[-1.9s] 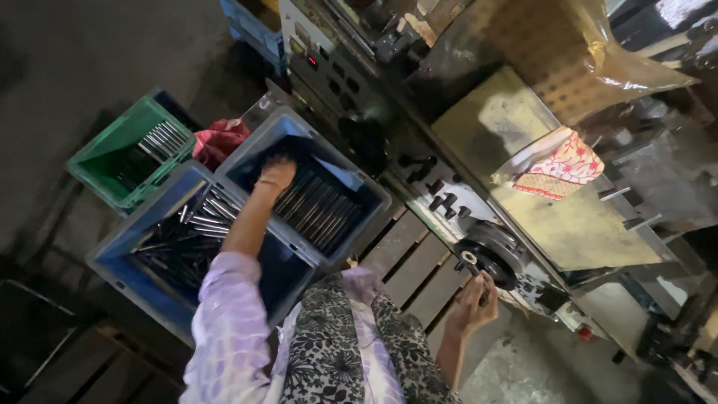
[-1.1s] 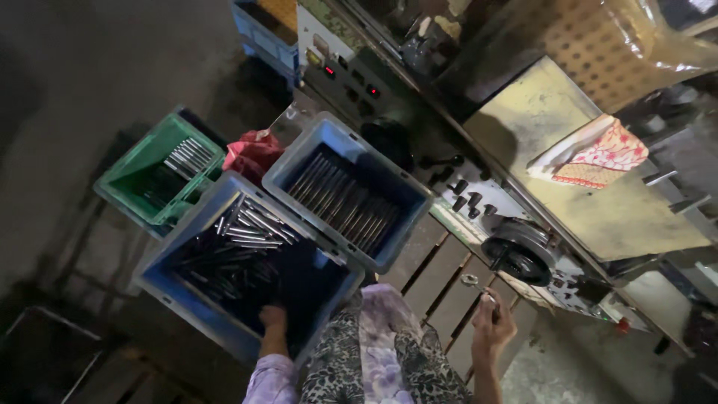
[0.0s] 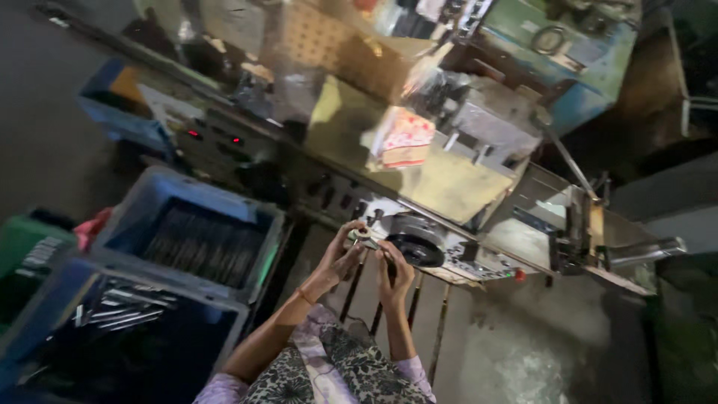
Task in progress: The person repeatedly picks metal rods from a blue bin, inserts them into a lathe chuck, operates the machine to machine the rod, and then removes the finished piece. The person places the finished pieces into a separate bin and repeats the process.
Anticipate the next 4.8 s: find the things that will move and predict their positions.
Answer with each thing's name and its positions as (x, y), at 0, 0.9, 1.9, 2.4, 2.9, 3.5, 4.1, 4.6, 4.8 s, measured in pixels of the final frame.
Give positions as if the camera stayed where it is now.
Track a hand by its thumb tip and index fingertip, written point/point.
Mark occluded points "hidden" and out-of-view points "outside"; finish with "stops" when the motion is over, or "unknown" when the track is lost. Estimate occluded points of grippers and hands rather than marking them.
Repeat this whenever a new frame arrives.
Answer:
ring-shaped metal lathe dog: (359, 236) (431, 212) (452, 147) (474, 130) (414, 71) (409, 65) (395, 60) (406, 54) (410, 52)
ring-shaped metal lathe dog: hidden hidden hidden (406, 54) (406, 54) (404, 55) (409, 56) (420, 24) (453, 36)
shiny metal rod: hidden hidden hidden (428, 61) (428, 61) (420, 70) (425, 62) (441, 39) (456, 42)
shiny metal rod: (353, 242) (428, 213) (448, 154) (469, 137) (419, 94) (421, 82) (411, 73) (426, 62) (426, 62)
small metal wrench: (386, 258) (452, 226) (472, 170) (493, 150) hidden hidden hidden hidden hidden
left hand: (361, 246)/(364, 226) (453, 220)/(446, 218) (471, 156)/(462, 154) (492, 135)/(485, 134) (428, 66)/(419, 64) (420, 64)/(410, 63) (418, 58)/(404, 58) (434, 34)/(429, 41) (458, 53)/(451, 64)
right hand: (382, 251)/(385, 241) (463, 230)/(450, 238) (469, 184)/(465, 189) (493, 154)/(492, 165) (583, 169)/(583, 186) (591, 169)/(589, 188) (583, 175)/(582, 193) (585, 222)/(565, 219) (533, 228)/(517, 225)

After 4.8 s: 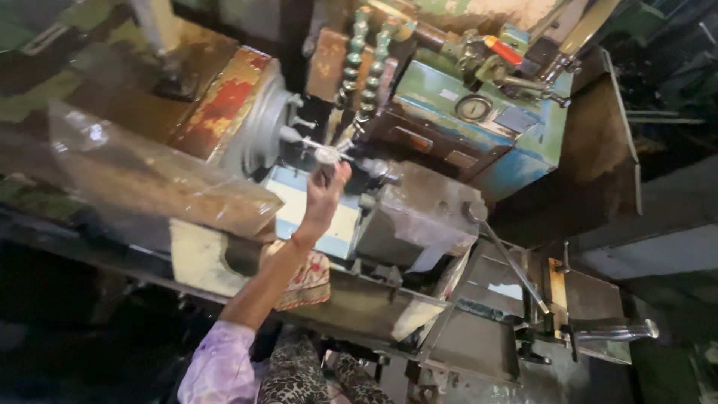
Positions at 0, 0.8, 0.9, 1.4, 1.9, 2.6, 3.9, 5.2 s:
ring-shaped metal lathe dog: (328, 155) (151, 353) (186, 355) outside outside outside outside outside
shiny metal rod: (326, 169) (144, 368) (180, 369) outside outside outside outside hidden
small metal wrench: hidden hidden hidden (302, 383) outside outside outside outside
left hand: (344, 166)/(339, 179) (178, 349)/(154, 350) (211, 349)/(200, 342) (286, 382)/(271, 398) outside outside outside outside
right hand: (480, 347)/(461, 342) (370, 349)/(367, 348) (343, 357)/(339, 359) (312, 375)/(298, 382) outside outside outside outside

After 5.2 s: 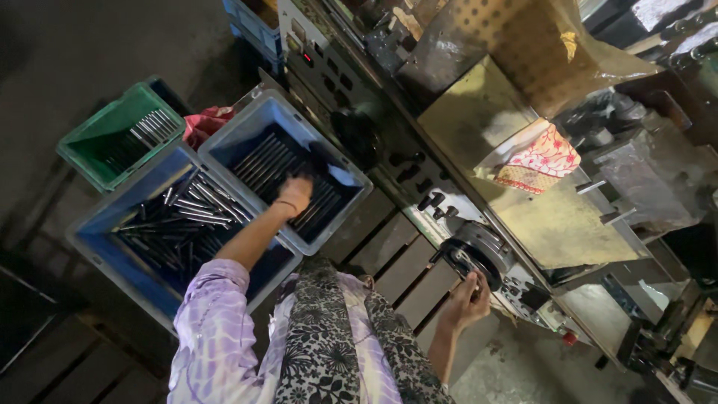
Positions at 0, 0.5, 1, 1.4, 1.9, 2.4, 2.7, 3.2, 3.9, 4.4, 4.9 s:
ring-shaped metal lathe dog: (461, 257) (450, 259) (444, 253) (445, 251) (448, 261) (446, 270) (449, 270) (438, 259) (441, 261) (439, 259) (431, 253)
small metal wrench: (476, 285) (464, 287) (457, 281) (459, 280) (461, 289) (457, 300) (460, 298) (449, 289) (453, 290) (451, 288) (443, 281)
left hand: (311, 188)/(310, 177) (304, 183)/(297, 170) (285, 164)/(281, 162) (305, 190)/(294, 174) (300, 184)/(293, 176) (264, 144)/(264, 146) (266, 149)/(266, 150) (332, 193)/(330, 191) (317, 208)/(318, 207) (311, 197)/(308, 196) (316, 210)/(315, 202)
right hand: (474, 275)/(474, 269) (462, 275)/(463, 270) (457, 268)/(457, 264) (456, 269)/(457, 264) (459, 276)/(459, 271) (455, 287)/(458, 282) (458, 287)/(458, 282) (449, 276)/(453, 272) (452, 277)/(455, 272) (449, 274)/(452, 271) (441, 268)/(443, 264)

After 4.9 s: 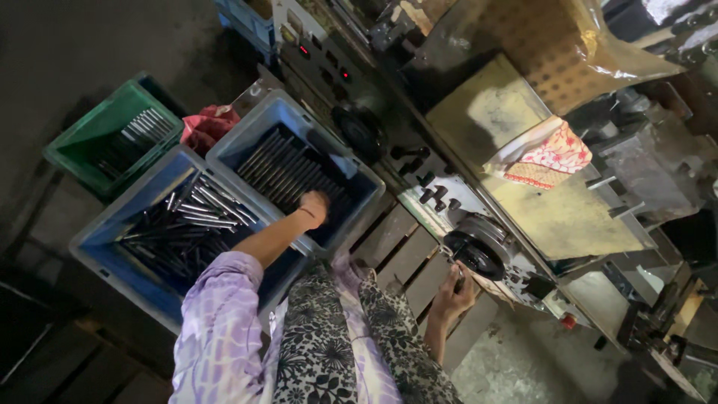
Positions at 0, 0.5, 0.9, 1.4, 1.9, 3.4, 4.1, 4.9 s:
ring-shaped metal lathe dog: (447, 252) (454, 260) (452, 258) (451, 255) (424, 257) (537, 279) (579, 240) (613, 197)
shiny metal rod: hidden hidden hidden hidden hidden (534, 282) (597, 245) (609, 197)
small metal wrench: (459, 279) (467, 288) (465, 286) (465, 283) (443, 285) (527, 284) (561, 262) (597, 227)
left hand: (324, 210)/(323, 201) (329, 207)/(329, 206) (344, 203)/(343, 203) (334, 189)/(341, 181) (217, 255)/(215, 257) (536, 291)/(540, 275) (600, 256)/(594, 249) (610, 217)/(598, 208)
right hand: (457, 267)/(459, 263) (464, 275)/(469, 271) (462, 274)/(464, 270) (461, 270)/(464, 267) (438, 274)/(443, 270) (540, 282)/(523, 291) (558, 257)/(566, 256) (590, 222)/(609, 225)

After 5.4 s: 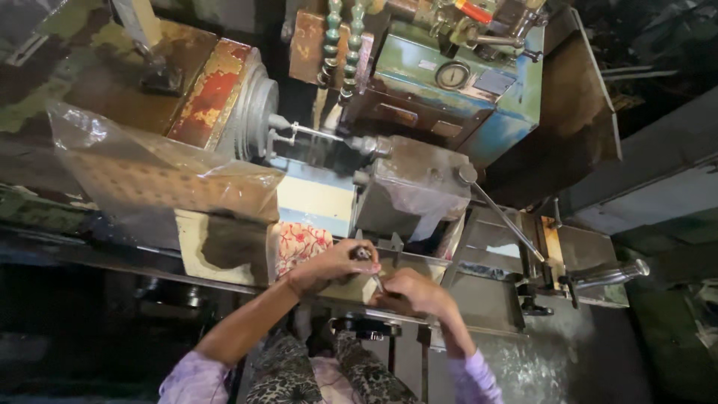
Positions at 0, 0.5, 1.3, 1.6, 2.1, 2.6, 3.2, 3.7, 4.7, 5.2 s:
ring-shaped metal lathe dog: (295, 128) (295, 128) (295, 128) (299, 129) (294, 126) (293, 125) (328, 158) (180, 285) (238, 394) outside
ring-shaped metal lathe dog: (361, 255) (383, 226) (312, 141) (310, 138) (284, 131) (283, 130) (292, 126) (292, 126) hidden hidden
shiny metal rod: (319, 134) (319, 134) (318, 132) (313, 143) (317, 135) (318, 133) (325, 173) (179, 292) (239, 399) outside
shiny metal rod: (359, 256) (380, 228) (323, 163) (322, 162) (308, 144) (308, 143) (315, 132) (315, 132) hidden hidden
small metal wrench: (379, 283) (407, 251) hidden hidden hidden hidden hidden hidden (292, 353) (218, 388)
long metal tailstock lever: (508, 222) (508, 222) (495, 211) (496, 210) (497, 210) (496, 209) (505, 222) stops
left hand: (383, 266)/(378, 264) (404, 236)/(397, 236) (322, 133)/(314, 130) (320, 131)/(310, 130) (317, 129)/(297, 127) (316, 128)/(297, 127) (343, 172)/(341, 178) (202, 282)/(195, 286) (271, 356)/(266, 376) outside
right hand: (375, 295)/(385, 291) (402, 267)/(405, 270) (523, 224)/(529, 244) (527, 220)/(531, 243) (530, 219)/(533, 239) (526, 228)/(528, 241) (455, 312)/(440, 316) (458, 303)/(442, 309) (300, 340)/(289, 352) outside

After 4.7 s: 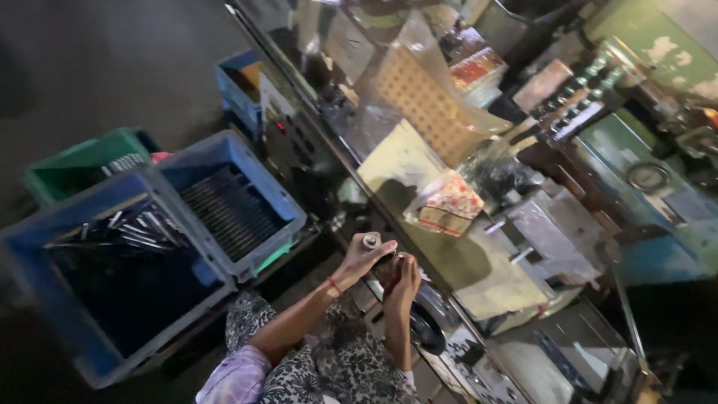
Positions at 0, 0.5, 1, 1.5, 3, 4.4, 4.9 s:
ring-shaped metal lathe dog: (371, 240) (288, 221) (271, 193) (341, 239) (333, 273) (303, 265) (294, 234)
shiny metal rod: (370, 244) (286, 224) (269, 203) (248, 234) hidden hidden hidden
shiny metal rod: hidden hidden hidden hidden hidden (108, 275) (258, 239)
small metal wrench: (396, 261) (351, 236) (299, 207) (361, 255) (348, 307) (322, 293) (318, 266)
left hand: (394, 244)/(379, 255) (313, 216)/(292, 221) (281, 202)/(279, 200) (260, 229)/(260, 225) (254, 210)/(263, 208) (121, 264)/(121, 260) (255, 238)/(263, 234)
right hand: (407, 257)/(394, 260) (326, 218)/(315, 219) (295, 200)/(296, 196) (356, 245)/(355, 242) (347, 297)/(349, 294) (321, 286)/(324, 281) (313, 260)/(315, 254)

